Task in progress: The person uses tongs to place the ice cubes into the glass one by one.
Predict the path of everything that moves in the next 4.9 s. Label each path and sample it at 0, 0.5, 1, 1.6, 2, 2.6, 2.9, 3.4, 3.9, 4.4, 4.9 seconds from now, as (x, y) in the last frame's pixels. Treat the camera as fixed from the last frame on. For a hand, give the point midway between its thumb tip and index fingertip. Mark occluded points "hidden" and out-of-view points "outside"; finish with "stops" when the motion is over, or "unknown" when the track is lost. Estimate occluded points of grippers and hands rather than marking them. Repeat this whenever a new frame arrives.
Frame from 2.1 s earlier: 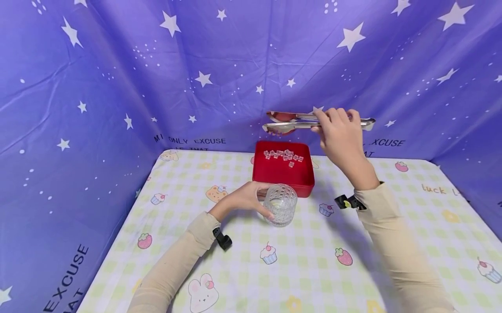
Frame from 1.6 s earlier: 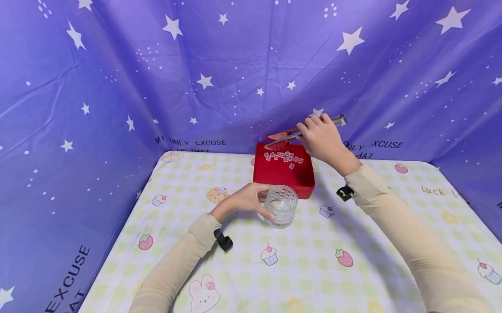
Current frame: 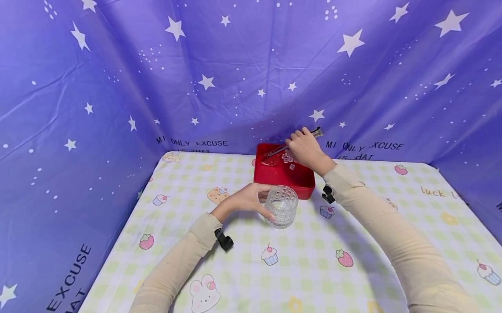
metal tongs: (292, 145) (293, 146) (294, 146) (302, 135) (310, 127) (319, 130) (319, 138) (325, 154) (323, 158) (321, 160) (320, 161)
right hand: (296, 148) (296, 148) (298, 149) (304, 134) (314, 124) (324, 131) (325, 140) (329, 157) (327, 161) (324, 163) (322, 164)

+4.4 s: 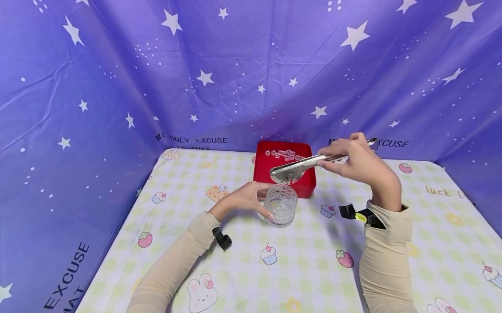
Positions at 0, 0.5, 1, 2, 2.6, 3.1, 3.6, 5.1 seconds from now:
metal tongs: (322, 159) (321, 160) (320, 156) (306, 136) (296, 138) (290, 141) (293, 143) (296, 145)
right hand: (326, 162) (323, 163) (322, 157) (306, 135) (298, 138) (293, 140) (296, 145) (297, 149)

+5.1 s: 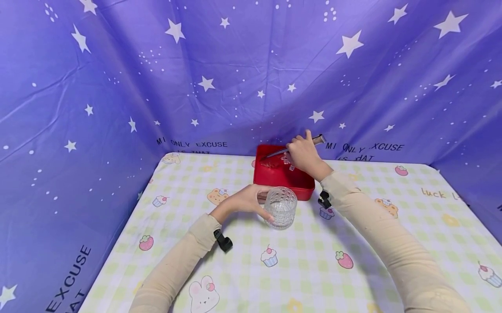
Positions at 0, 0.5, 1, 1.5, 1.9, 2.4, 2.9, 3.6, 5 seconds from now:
metal tongs: (294, 149) (295, 147) (298, 141) (304, 133) (313, 131) (323, 137) (322, 156) (313, 166) (316, 143)
right hand: (296, 152) (296, 150) (299, 140) (307, 131) (318, 127) (329, 134) (325, 155) (316, 168) (324, 145)

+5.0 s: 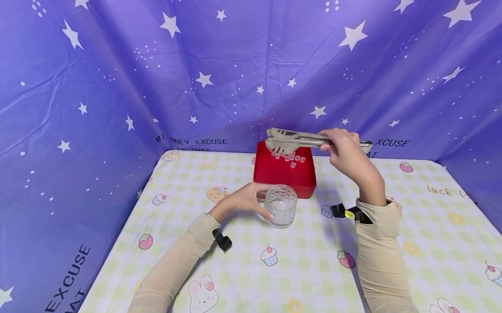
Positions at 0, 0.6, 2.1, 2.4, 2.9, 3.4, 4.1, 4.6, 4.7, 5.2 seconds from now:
metal tongs: (318, 141) (312, 128) (302, 140) (300, 141) (299, 142) (300, 143) (301, 140) (312, 130) (314, 129) (321, 129)
right hand: (326, 142) (324, 124) (310, 139) (309, 141) (306, 142) (307, 142) (310, 141) (319, 130) (321, 127) (330, 127)

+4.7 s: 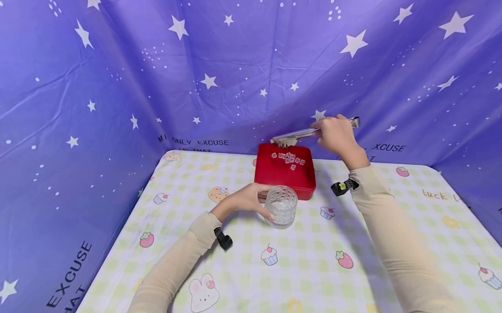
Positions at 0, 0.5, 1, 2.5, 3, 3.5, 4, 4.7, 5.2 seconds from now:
metal tongs: (315, 132) (322, 131) (321, 140) (319, 158) (318, 162) (317, 164) (316, 164) (320, 157) (318, 139)
right hand: (322, 130) (330, 130) (329, 139) (327, 159) (326, 162) (325, 164) (324, 164) (327, 157) (325, 138)

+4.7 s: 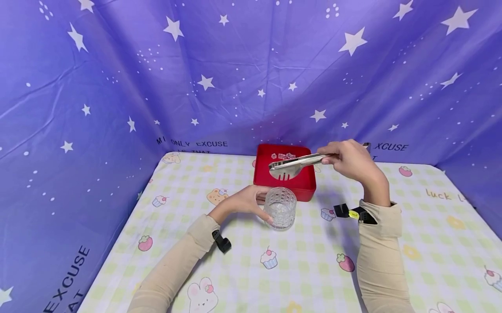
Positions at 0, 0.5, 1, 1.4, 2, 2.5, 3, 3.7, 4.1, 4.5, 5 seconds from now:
metal tongs: (319, 158) (317, 140) (310, 135) (307, 134) (300, 135) (297, 138) (294, 140) (292, 142) (294, 143) (295, 144) (298, 144)
right hand: (327, 157) (325, 138) (318, 132) (314, 134) (309, 134) (304, 135) (300, 137) (299, 141) (301, 143) (303, 144) (305, 144)

